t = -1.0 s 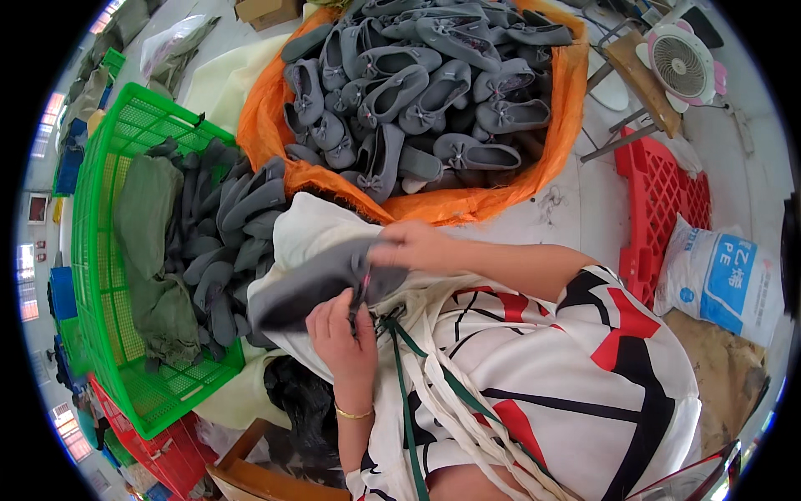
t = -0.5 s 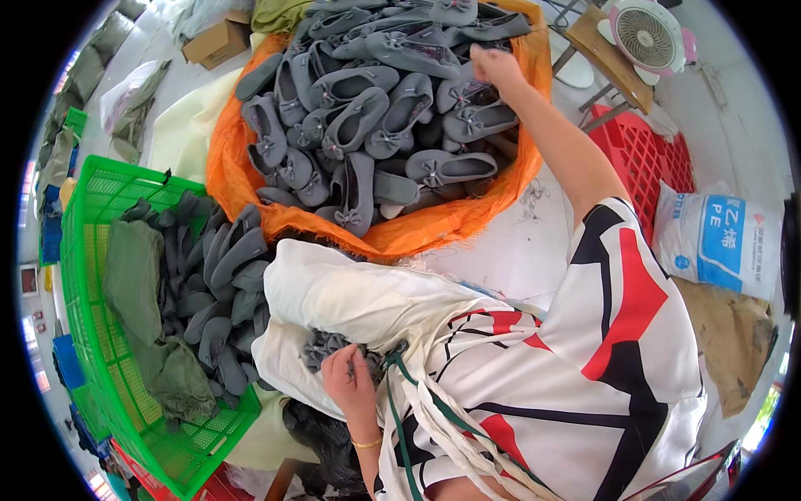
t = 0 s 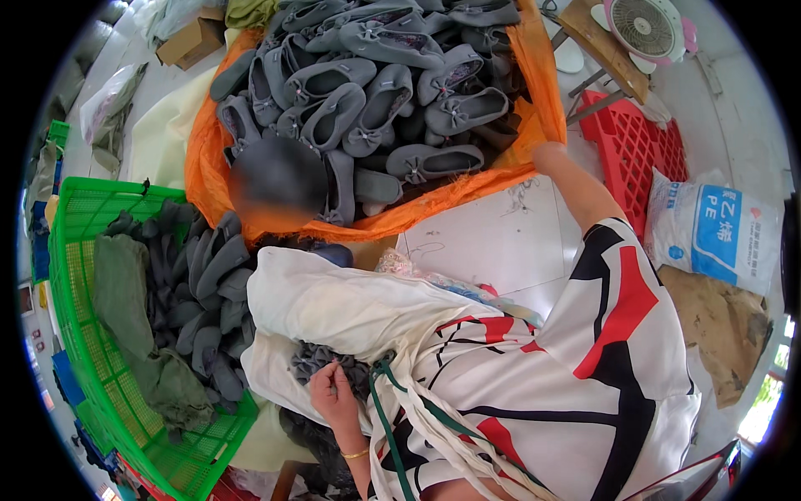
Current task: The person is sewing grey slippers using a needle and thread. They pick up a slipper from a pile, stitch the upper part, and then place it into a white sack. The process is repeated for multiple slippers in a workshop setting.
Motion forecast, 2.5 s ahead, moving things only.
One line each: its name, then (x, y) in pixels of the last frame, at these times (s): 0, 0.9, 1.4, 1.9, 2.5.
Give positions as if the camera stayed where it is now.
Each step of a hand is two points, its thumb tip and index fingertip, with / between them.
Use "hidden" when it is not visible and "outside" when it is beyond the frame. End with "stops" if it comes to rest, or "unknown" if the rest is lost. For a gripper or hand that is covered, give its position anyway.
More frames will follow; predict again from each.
orange sack of slippers: (376, 119) (359, 172) stops
small grey fabric bow: hidden (321, 359) (317, 382) (334, 385) (342, 402)
sewing needle with thread: hidden (323, 321) (316, 366) (310, 359) (340, 390)
left hand: (338, 373)/(337, 369) (326, 357)/(316, 359) (317, 388)/(307, 384) (336, 393)/(326, 390) (343, 403)/(328, 403)
right hand: (537, 162)/(536, 160) (334, 324)/(327, 319) (323, 370)/(319, 365) (321, 369)/(316, 367) (346, 382)/(341, 385)

